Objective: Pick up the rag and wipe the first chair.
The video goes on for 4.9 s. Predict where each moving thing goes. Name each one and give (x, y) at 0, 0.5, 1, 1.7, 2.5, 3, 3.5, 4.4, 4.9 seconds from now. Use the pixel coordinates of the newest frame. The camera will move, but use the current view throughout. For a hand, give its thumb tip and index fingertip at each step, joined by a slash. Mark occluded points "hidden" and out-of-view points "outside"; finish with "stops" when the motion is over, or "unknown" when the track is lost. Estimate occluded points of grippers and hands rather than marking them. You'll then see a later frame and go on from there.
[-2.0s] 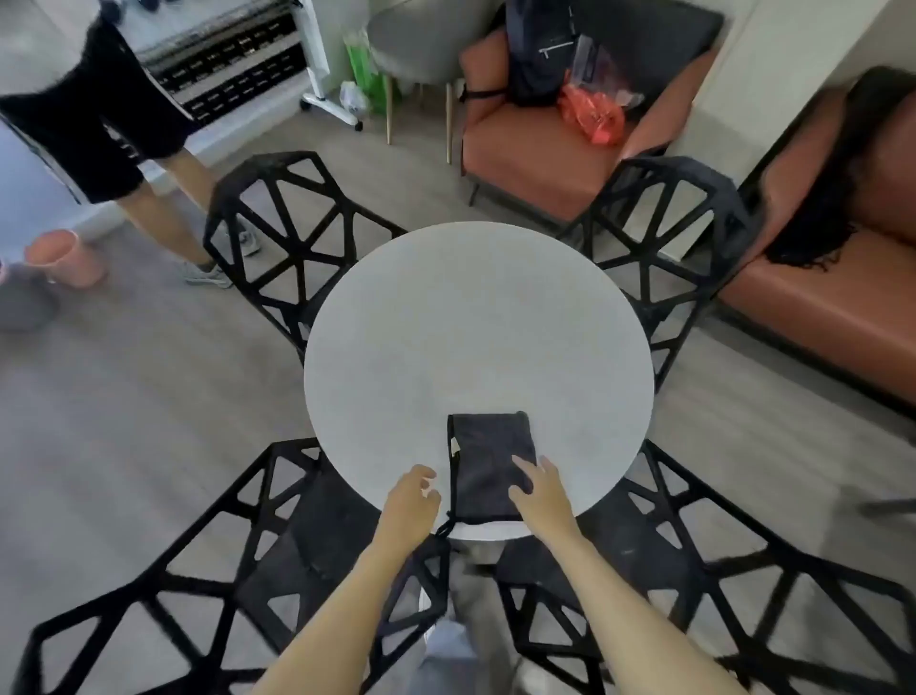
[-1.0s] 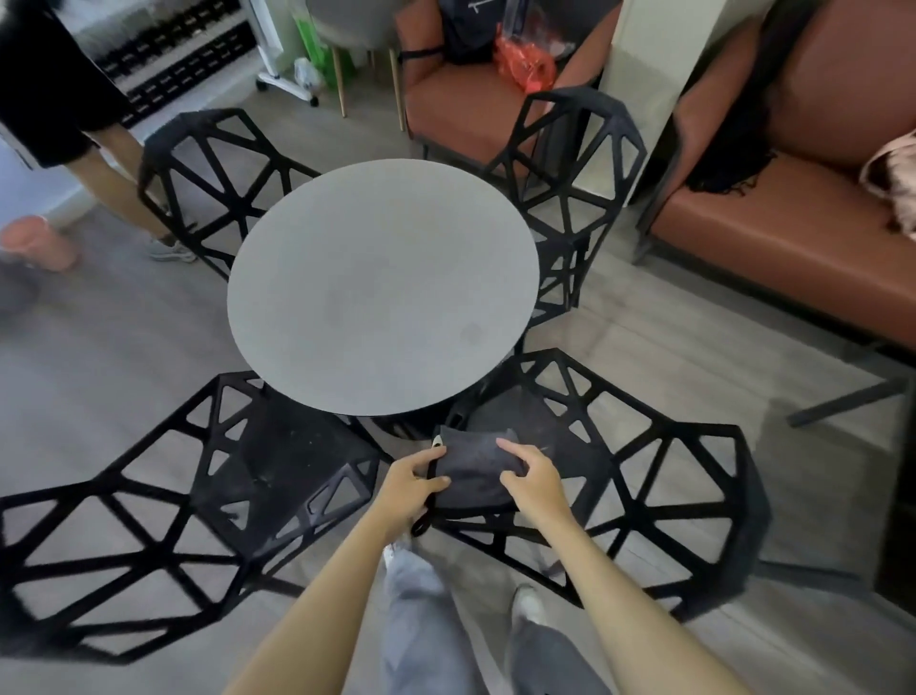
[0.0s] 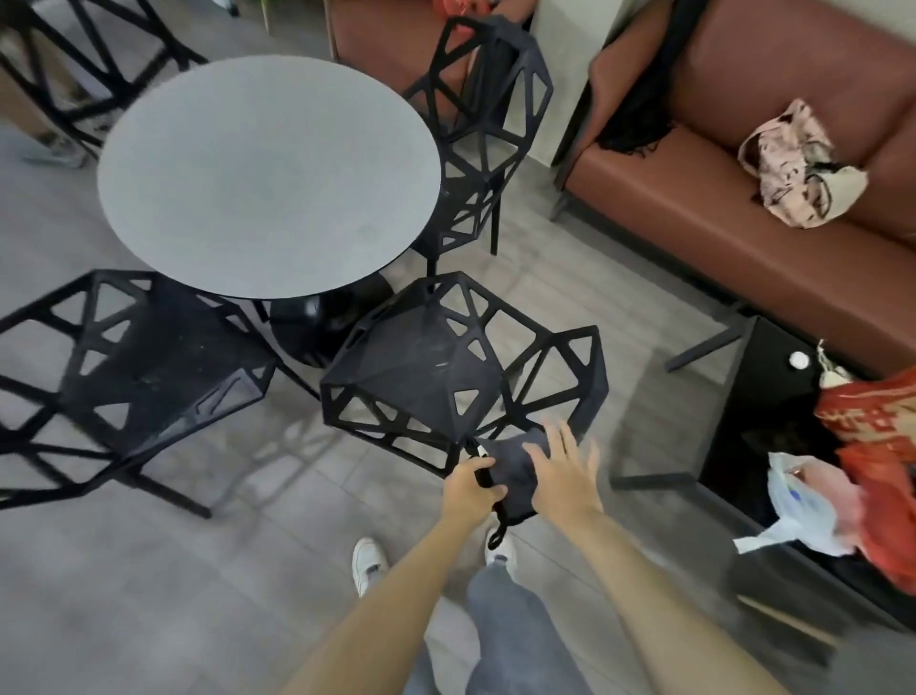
dark grey rag: (515, 473) (514, 467) (523, 462) (577, 418) (585, 403) (582, 338) (575, 358) (563, 349) (591, 364)
left hand: (501, 498)/(492, 471) (478, 481)/(484, 488) (489, 472)/(508, 474) (497, 455)/(497, 463) (520, 441)/(487, 475) (522, 438)/(491, 476) (522, 442)/(504, 475) (524, 443)/(507, 482) (527, 449)/(508, 481)
right hand: (544, 493)/(530, 453) (534, 482)/(510, 477) (530, 498)/(513, 478) (586, 444)/(565, 430) (605, 423)/(576, 421) (577, 332)/(572, 338) (571, 360)/(580, 362) (563, 347)/(556, 352) (596, 365)/(591, 368)

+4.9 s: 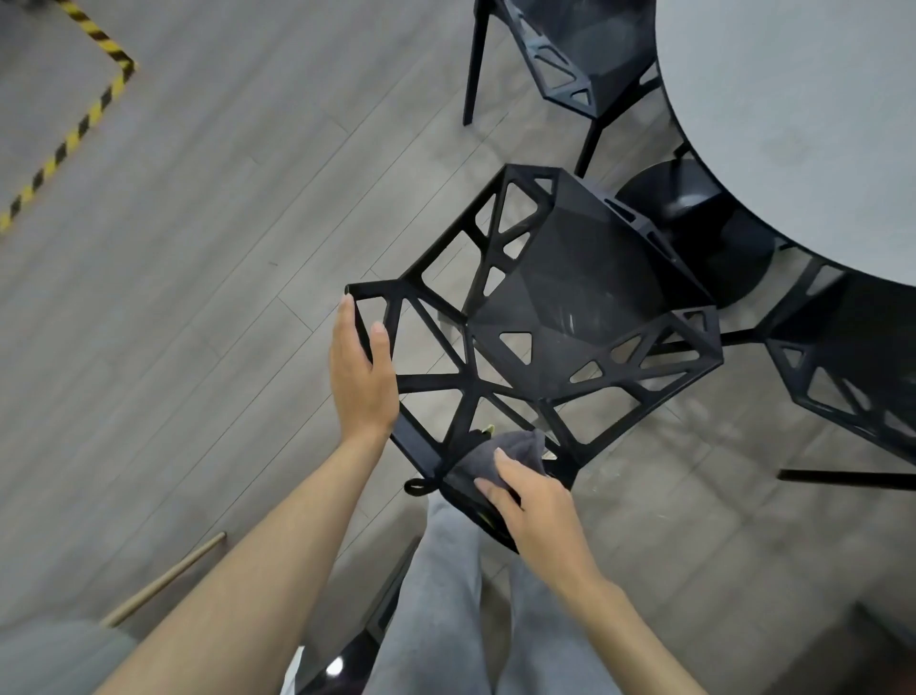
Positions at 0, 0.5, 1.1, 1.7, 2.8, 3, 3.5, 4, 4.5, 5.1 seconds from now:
dark grey rag: (490, 473) (477, 437) (457, 419) (500, 356) (428, 379) (433, 377) (384, 332) (387, 326) (360, 292) (369, 308)
black geometric lattice chair: (518, 348) (506, 338) (500, 333) (503, 328) (504, 335) (503, 338) (485, 328) (488, 315) (493, 310) (497, 318)
left hand: (373, 324)/(347, 298) (373, 326)/(348, 298) (372, 324)/(350, 298) (373, 325)/(353, 300) (353, 336)/(344, 302) (350, 338)/(344, 304) (311, 310)/(322, 286) (328, 321)/(341, 297) (329, 315)/(350, 304) (321, 311)/(290, 304)
right hand: (485, 480)/(486, 475) (476, 458)/(470, 440) (466, 435)/(466, 429) (509, 351)/(519, 347) (426, 398)/(420, 396) (436, 387)/(435, 400) (380, 352)/(377, 343) (388, 344)/(379, 336) (364, 314)/(351, 310) (373, 325)/(358, 316)

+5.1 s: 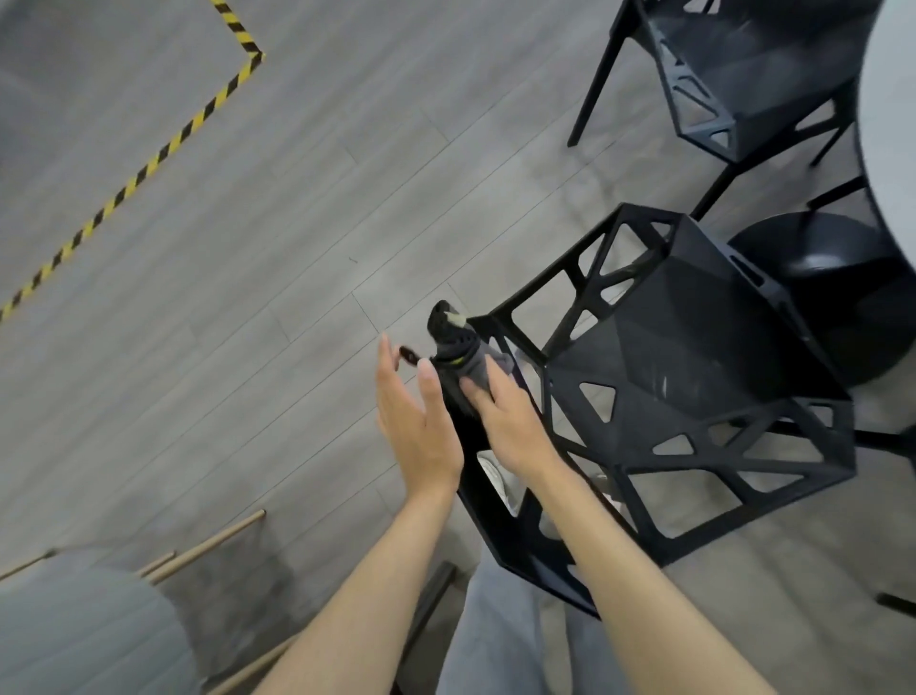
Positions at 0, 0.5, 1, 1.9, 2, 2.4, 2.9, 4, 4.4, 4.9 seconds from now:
dark grey rag: (462, 355) (498, 487) (520, 428) (607, 501) (626, 522) (571, 458) (605, 504) (547, 423) (525, 382) (506, 320)
black geometric lattice chair: (610, 398) (609, 414) (612, 414) (616, 411) (620, 411) (626, 414) (625, 406) (607, 393) stops
left hand: (417, 359)/(382, 338) (437, 359)/(420, 330) (457, 355)/(438, 326) (451, 355)/(440, 332) (451, 355)/(440, 332) (461, 356)/(438, 330) (472, 304)/(451, 290) (468, 305)/(441, 296) stops
right hand: (464, 375)/(449, 360) (501, 503)/(485, 453) (554, 434)/(527, 418) (609, 502)/(615, 500) (629, 527)/(631, 520) (576, 469)/(575, 455) (613, 506)/(616, 500) (548, 429)/(543, 434) (528, 395)/(526, 380) (496, 332)/(490, 320)

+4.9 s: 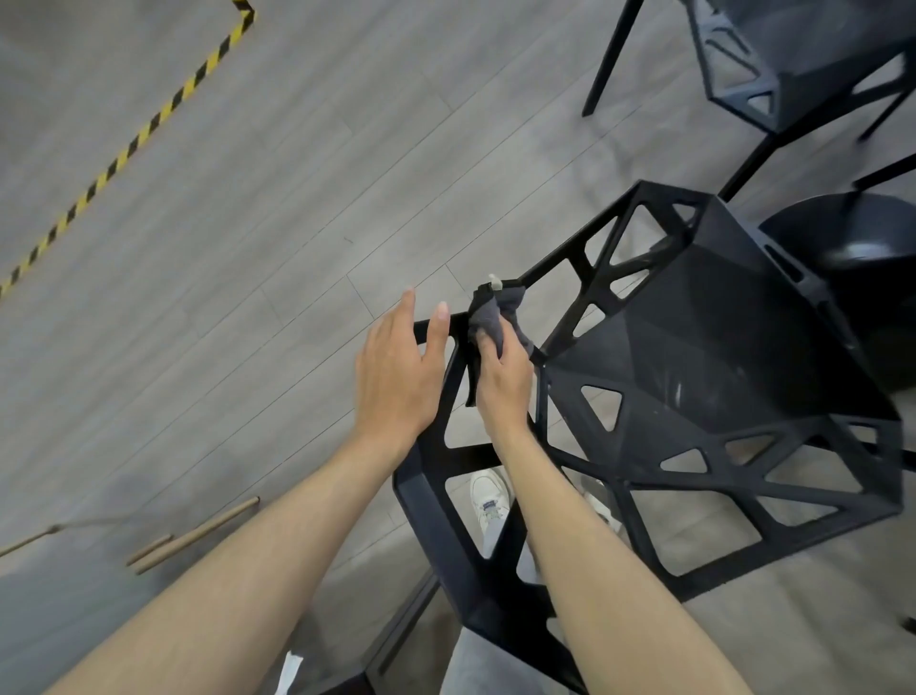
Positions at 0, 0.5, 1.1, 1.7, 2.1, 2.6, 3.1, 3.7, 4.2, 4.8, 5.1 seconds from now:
dark grey rag: (494, 318) (486, 322) (500, 319) (513, 338) (518, 337) (541, 356) (539, 361) (543, 367) (551, 453) (577, 464) (575, 453)
black geometric lattice chair: (607, 408) (609, 409) (611, 409) (606, 405) (603, 404) (607, 402) (599, 401) (601, 402) (613, 414) (619, 420) (620, 421)
left hand: (441, 307)/(410, 287) (441, 307)/(414, 288) (437, 312)/(418, 292) (429, 318)/(420, 292) (420, 326)/(420, 293) (425, 322)/(421, 293) (425, 319)/(422, 296) (435, 313)/(423, 298) stops
right hand: (481, 332)/(476, 317) (490, 338)/(481, 335) (509, 329)/(503, 336) (513, 345)/(507, 345) (517, 351)/(515, 364) (549, 352)/(555, 352) (540, 376)/(546, 369) (541, 382)/(544, 375) (554, 465)/(555, 460) (597, 484)/(600, 465) (573, 468)/(581, 470)

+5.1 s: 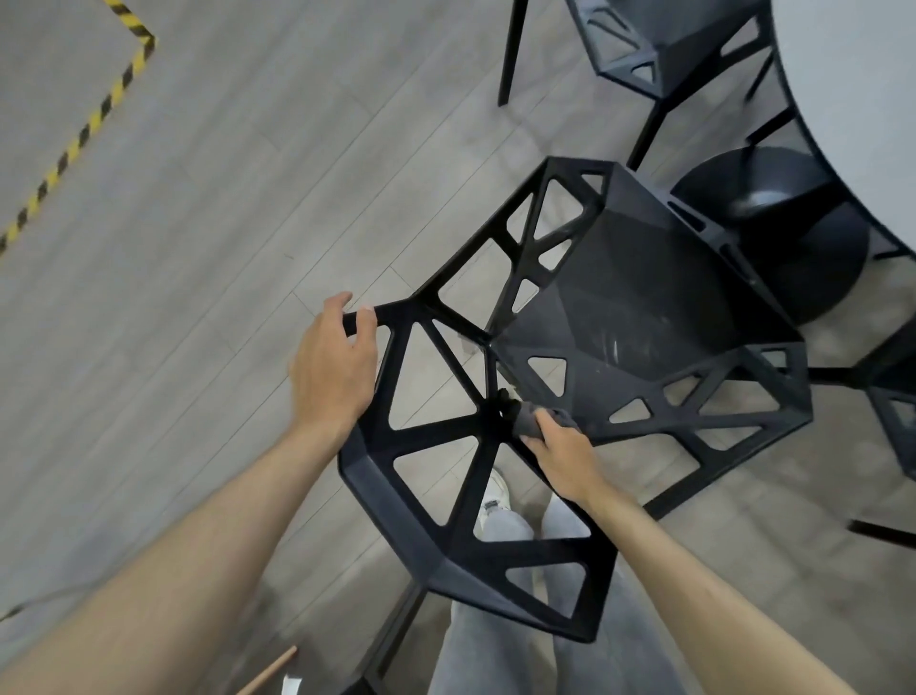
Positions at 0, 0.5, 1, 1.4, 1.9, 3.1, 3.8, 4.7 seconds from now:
dark grey rag: (527, 420) (521, 413) (531, 417) (552, 427) (628, 504) (567, 440) (594, 507) (546, 475)
black geometric lattice chair: (551, 377) (550, 379) (550, 387) (548, 394) (547, 432) (587, 403) (593, 428) (587, 459)
left hand: (362, 303)/(350, 292) (361, 301)/(349, 292) (364, 299)/(355, 294) (365, 296)/(358, 293) (430, 338)/(418, 306) (479, 481)/(473, 472) (483, 489)/(474, 477) (500, 490)/(480, 478)
right hand: (526, 434)/(535, 435) (525, 422)/(537, 433) (548, 436)/(544, 422) (553, 433)/(564, 437) (631, 503)/(642, 505) (571, 444)/(584, 435) (602, 517)/(614, 506) (541, 483)/(544, 482)

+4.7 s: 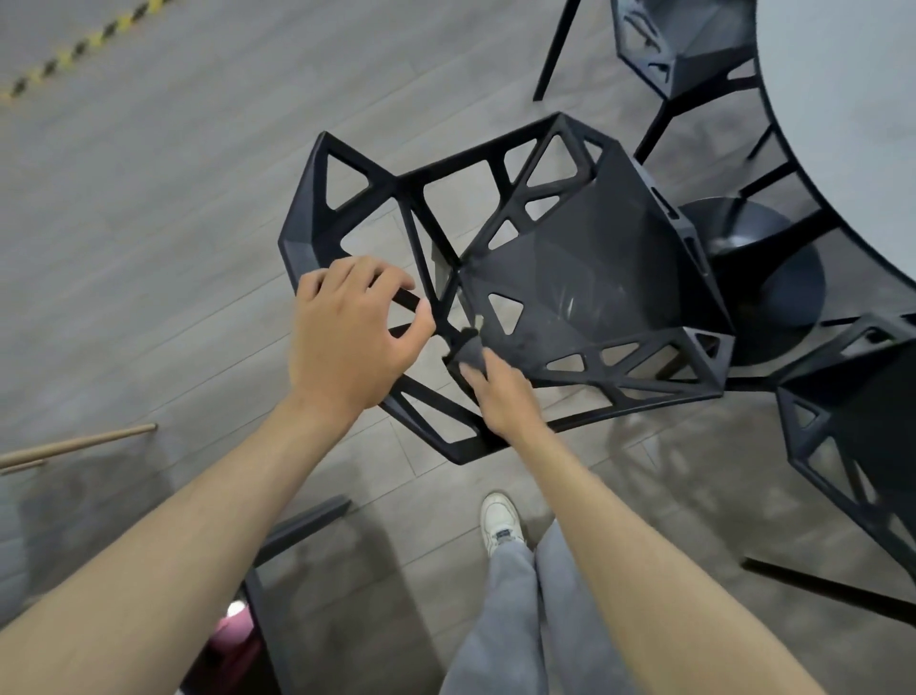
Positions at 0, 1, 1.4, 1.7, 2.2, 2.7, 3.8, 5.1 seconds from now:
dark grey rag: (469, 360) (518, 411) (610, 382) (533, 385) (529, 386) (511, 385) (496, 368) (416, 355)
black geometric lattice chair: (504, 298) (507, 304) (495, 284) (482, 272) (470, 267) (448, 252) (440, 248) (404, 263)
left hand: (417, 297)/(404, 294) (395, 285)/(399, 269) (370, 248)/(376, 225) (341, 219)/(332, 207) (403, 315)/(403, 300) (360, 294)/(362, 285) (407, 363)/(413, 346) (379, 418)/(333, 372)
right hand: (463, 363)/(466, 370) (511, 429)/(515, 434) (631, 403)/(633, 379) (537, 401)/(541, 379) (548, 407)/(541, 377) (500, 407)/(501, 379) (485, 371)/(497, 380) (405, 354)/(422, 370)

